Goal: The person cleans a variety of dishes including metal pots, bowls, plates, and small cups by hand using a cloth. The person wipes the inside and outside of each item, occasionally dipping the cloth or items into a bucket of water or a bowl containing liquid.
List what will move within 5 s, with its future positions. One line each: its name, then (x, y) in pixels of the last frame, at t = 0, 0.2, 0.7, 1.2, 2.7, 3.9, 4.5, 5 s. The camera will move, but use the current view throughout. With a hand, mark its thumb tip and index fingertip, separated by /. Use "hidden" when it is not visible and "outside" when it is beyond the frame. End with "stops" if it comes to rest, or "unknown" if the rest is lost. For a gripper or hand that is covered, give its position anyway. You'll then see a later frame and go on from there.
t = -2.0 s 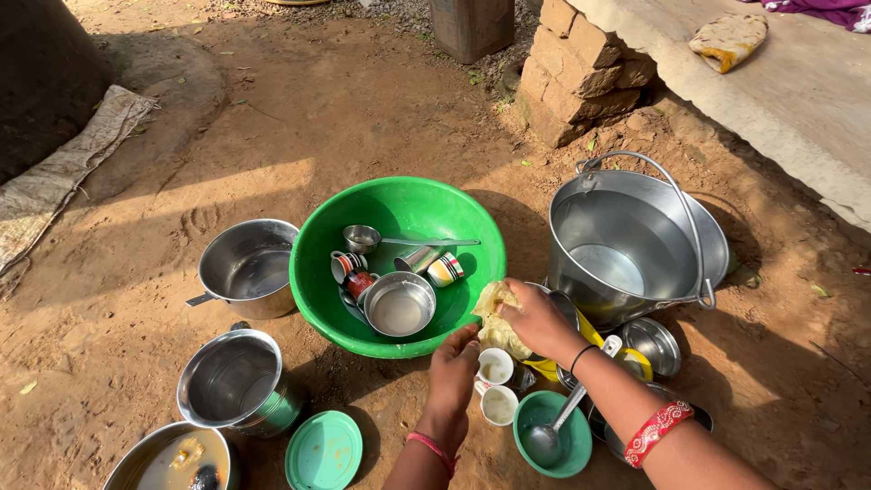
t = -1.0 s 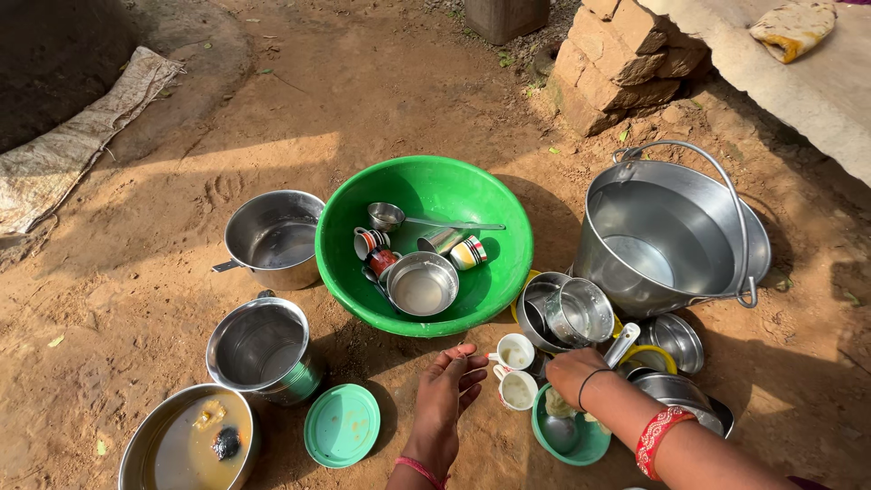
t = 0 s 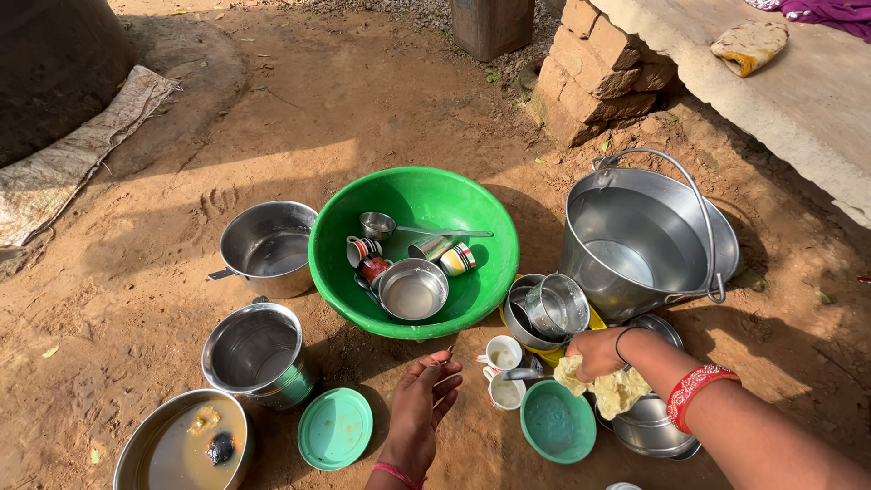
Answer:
pale yellow cloth: (608, 388) (584, 377) (486, 341) (467, 333) (443, 343) (470, 291) (454, 277) (444, 342)
shallow steel serving ladle: (547, 377) (527, 355) (434, 378) (457, 354) (407, 358) (413, 323) (428, 315) (413, 362)
left hand: (434, 364)/(445, 357) (453, 368)/(466, 361) (429, 353)/(446, 355) (456, 361)/(459, 365) (413, 364)/(400, 373) (395, 338)/(374, 345) (414, 340)/(395, 358) (407, 366)/(390, 377)
right hand: (588, 384)/(574, 371) (559, 370)/(548, 377) (469, 332)/(480, 298) (457, 350)/(449, 278) (455, 332)/(438, 314) (482, 278)/(468, 258) (476, 268)/(453, 261) (461, 327)/(441, 320)

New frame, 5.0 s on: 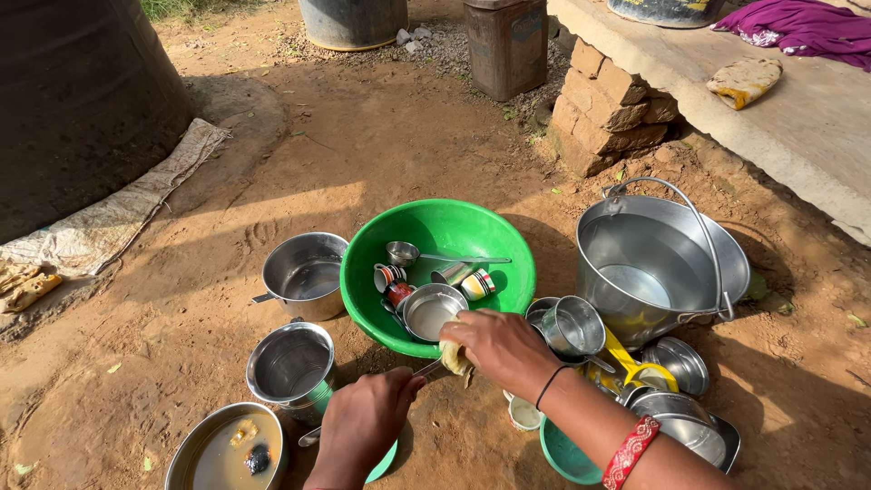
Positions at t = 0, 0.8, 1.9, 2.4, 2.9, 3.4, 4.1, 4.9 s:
pale yellow cloth: (455, 358) (445, 335) (451, 349) (458, 299) (433, 331) (429, 334) (415, 377) (596, 370)
shallow steel serving ladle: (425, 370) (421, 360) (413, 363) (416, 336) (439, 310) (439, 353) (382, 363) (588, 369)
left hand: (420, 378)/(406, 390) (421, 371)/(413, 383) (402, 374)/(399, 381) (405, 354)/(392, 367) (416, 348)/(434, 386) (412, 354)/(442, 379) (358, 337)/(381, 325) (440, 362)/(451, 358)
right hand: (470, 344)/(452, 338) (464, 346)/(449, 326) (466, 333)/(453, 316) (476, 307)/(457, 290) (449, 328)/(434, 333) (443, 336)/(431, 318) (425, 382)/(414, 353) (606, 363)/(586, 349)

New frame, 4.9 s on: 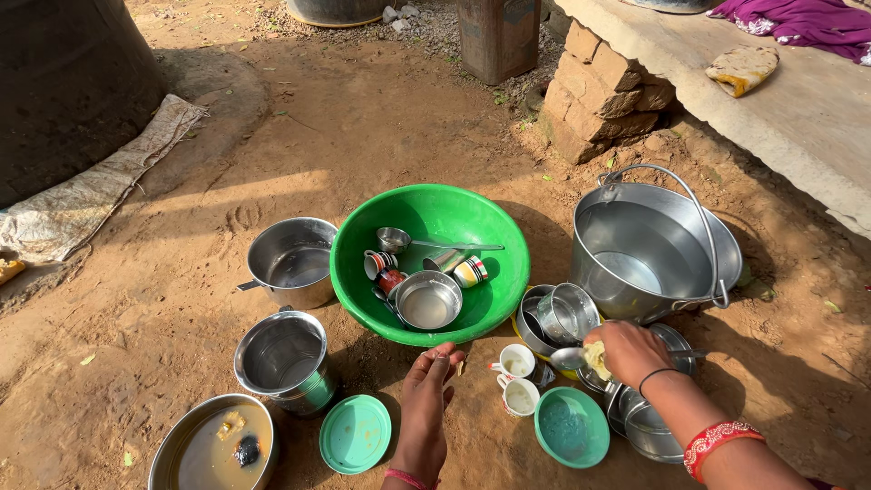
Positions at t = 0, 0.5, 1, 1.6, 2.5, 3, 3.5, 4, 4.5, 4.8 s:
pale yellow cloth: (595, 359) (477, 363) (431, 402) (415, 395) (481, 347) hidden hidden hidden hidden hidden
shallow steel serving ladle: (585, 358) (603, 347) stops
steel jug with handle: (286, 361) (286, 361) (289, 382) (295, 417) (447, 400) (458, 403) (451, 409) (445, 400) (441, 393) (444, 401)
left hand: (440, 354)/(450, 349) (342, 384)/(305, 351) (303, 409)/(315, 403) (209, 420)/(230, 416) (468, 418)/(446, 408) (443, 391)/(448, 360) (452, 411)/(486, 368) (453, 407)/(485, 372) (430, 388)/(458, 355) (430, 381)/(459, 351)
right hand: (605, 352)/(585, 338) (489, 364)/(478, 343) (446, 402)/(434, 382) (429, 395)/(418, 378) (487, 342)/(475, 336) (438, 430)/(430, 417) (427, 480)/(419, 474) (432, 482)/(416, 470) (440, 461)/(436, 456) (409, 440)/(412, 442)

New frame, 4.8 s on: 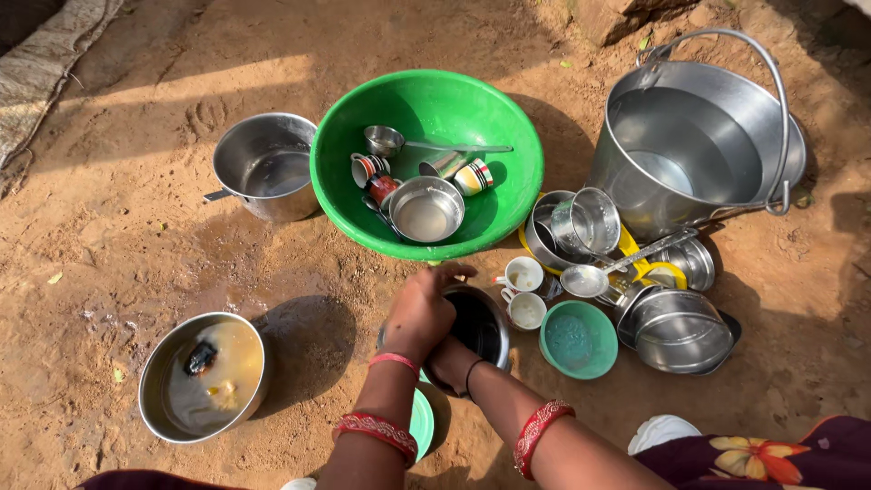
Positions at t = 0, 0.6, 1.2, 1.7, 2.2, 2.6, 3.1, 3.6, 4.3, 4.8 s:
pale yellow cloth: hidden hidden (440, 315) (446, 310) (455, 319) (461, 326) hidden hidden hidden hidden
steel jug with handle: (460, 336) (429, 303) (428, 304) (434, 330) (461, 323) (453, 324) (464, 322) (475, 340) stops
left hand: (436, 301)/(469, 268) (393, 276)/(410, 252) (405, 271)/(420, 253) (427, 288)/(425, 279) (446, 279)/(449, 268) (444, 285)/(450, 274) (456, 281)/(456, 270) (492, 289)/(478, 287) stops
right hand: (413, 358)/(416, 359) (389, 360)/(392, 329) (445, 352)/(425, 340) (455, 401)/(458, 361) (419, 360)/(430, 351) (461, 371)/(447, 356) (443, 374)/(442, 348) (448, 359)/(444, 340) (430, 345)/(429, 324) (427, 347)/(423, 322)

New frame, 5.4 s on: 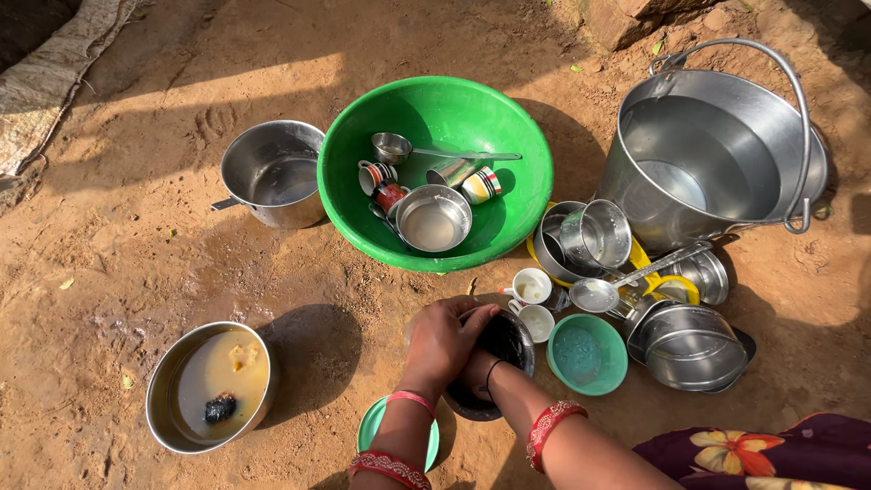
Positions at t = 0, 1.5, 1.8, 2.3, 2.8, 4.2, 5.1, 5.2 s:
pale yellow cloth: hidden hidden (439, 350) (454, 350) (468, 350) (471, 362) hidden hidden
steel jug with handle: (486, 358) (476, 373) (448, 339) (474, 345) (457, 358) (473, 338) (462, 359) (461, 353)
left hand: (496, 315)/(487, 313) (474, 338)/(493, 302) (418, 312)/(434, 268) (439, 318)/(466, 280) (428, 312)/(445, 290) (443, 314)/(455, 260) (508, 327)/(525, 305) (513, 332)/(537, 310)
right hand: (443, 373)/(440, 347) (456, 380)/(469, 372) (428, 378)/(443, 385) (436, 405)/(447, 380) (493, 410)/(483, 388) (478, 400)/(467, 386) (493, 375)/(487, 367) (476, 372)/(471, 347)

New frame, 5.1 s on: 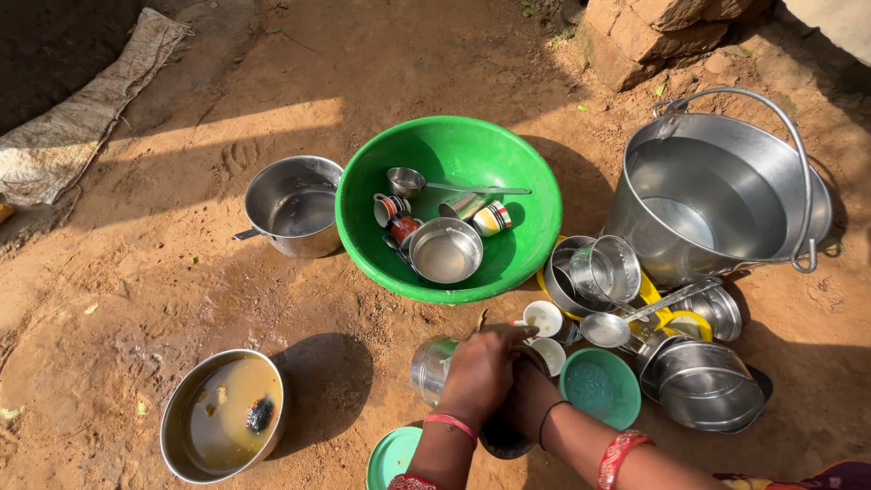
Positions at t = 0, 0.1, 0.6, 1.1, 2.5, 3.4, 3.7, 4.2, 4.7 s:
steel jug with handle: (470, 385) (468, 380) (485, 379) (487, 379) (493, 380) (479, 355) (478, 367) (482, 361) (476, 359)
left hand: (515, 355)/(533, 333) (521, 360)/(544, 338) (478, 348)/(500, 314) (454, 348)/(475, 308) (491, 356)/(511, 335) (442, 334)/(465, 307) (451, 337)/(471, 292) (442, 339)/(441, 292) (434, 340)/(433, 295)
right hand: (499, 402)/(494, 393) (482, 399)/(477, 373) (454, 421)/(448, 411) (453, 432)/(441, 405) (456, 408)/(449, 386) (441, 428)/(446, 394) (457, 425)/(453, 413) (455, 418)/(459, 402) (450, 432)/(452, 421)

